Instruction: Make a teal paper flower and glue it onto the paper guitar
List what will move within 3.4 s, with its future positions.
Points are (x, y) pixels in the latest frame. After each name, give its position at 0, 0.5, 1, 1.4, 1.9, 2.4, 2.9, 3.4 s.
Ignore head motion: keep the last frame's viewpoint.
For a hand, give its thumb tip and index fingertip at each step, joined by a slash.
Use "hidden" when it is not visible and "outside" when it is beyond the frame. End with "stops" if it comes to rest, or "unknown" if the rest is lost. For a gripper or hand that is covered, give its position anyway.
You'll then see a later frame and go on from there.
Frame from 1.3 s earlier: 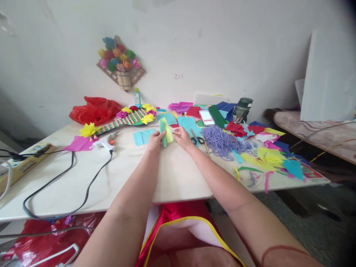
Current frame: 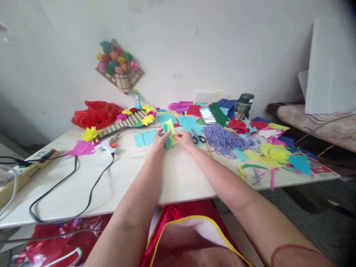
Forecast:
teal paper sheet: (167, 135) (164, 134) (169, 134) (169, 134) (165, 133) (161, 132) (153, 132) (147, 138)
yellow paper sheet: (172, 133) (172, 132) (177, 134) (177, 134) (174, 133) (173, 130) (177, 129) (179, 127)
left hand: (171, 131)/(167, 129) (165, 128)/(166, 132) (169, 130)/(167, 137) (168, 129)/(165, 130) (170, 137)/(167, 136) (163, 128)/(161, 135) (143, 132)/(144, 138) (136, 134)/(131, 134)
right hand: (173, 136)/(176, 140) (175, 135)/(178, 138) (174, 131)/(177, 135) (178, 131)/(180, 135) (178, 131)/(181, 135) (178, 131)/(181, 134) (182, 129)/(183, 129) (184, 128)/(185, 128)

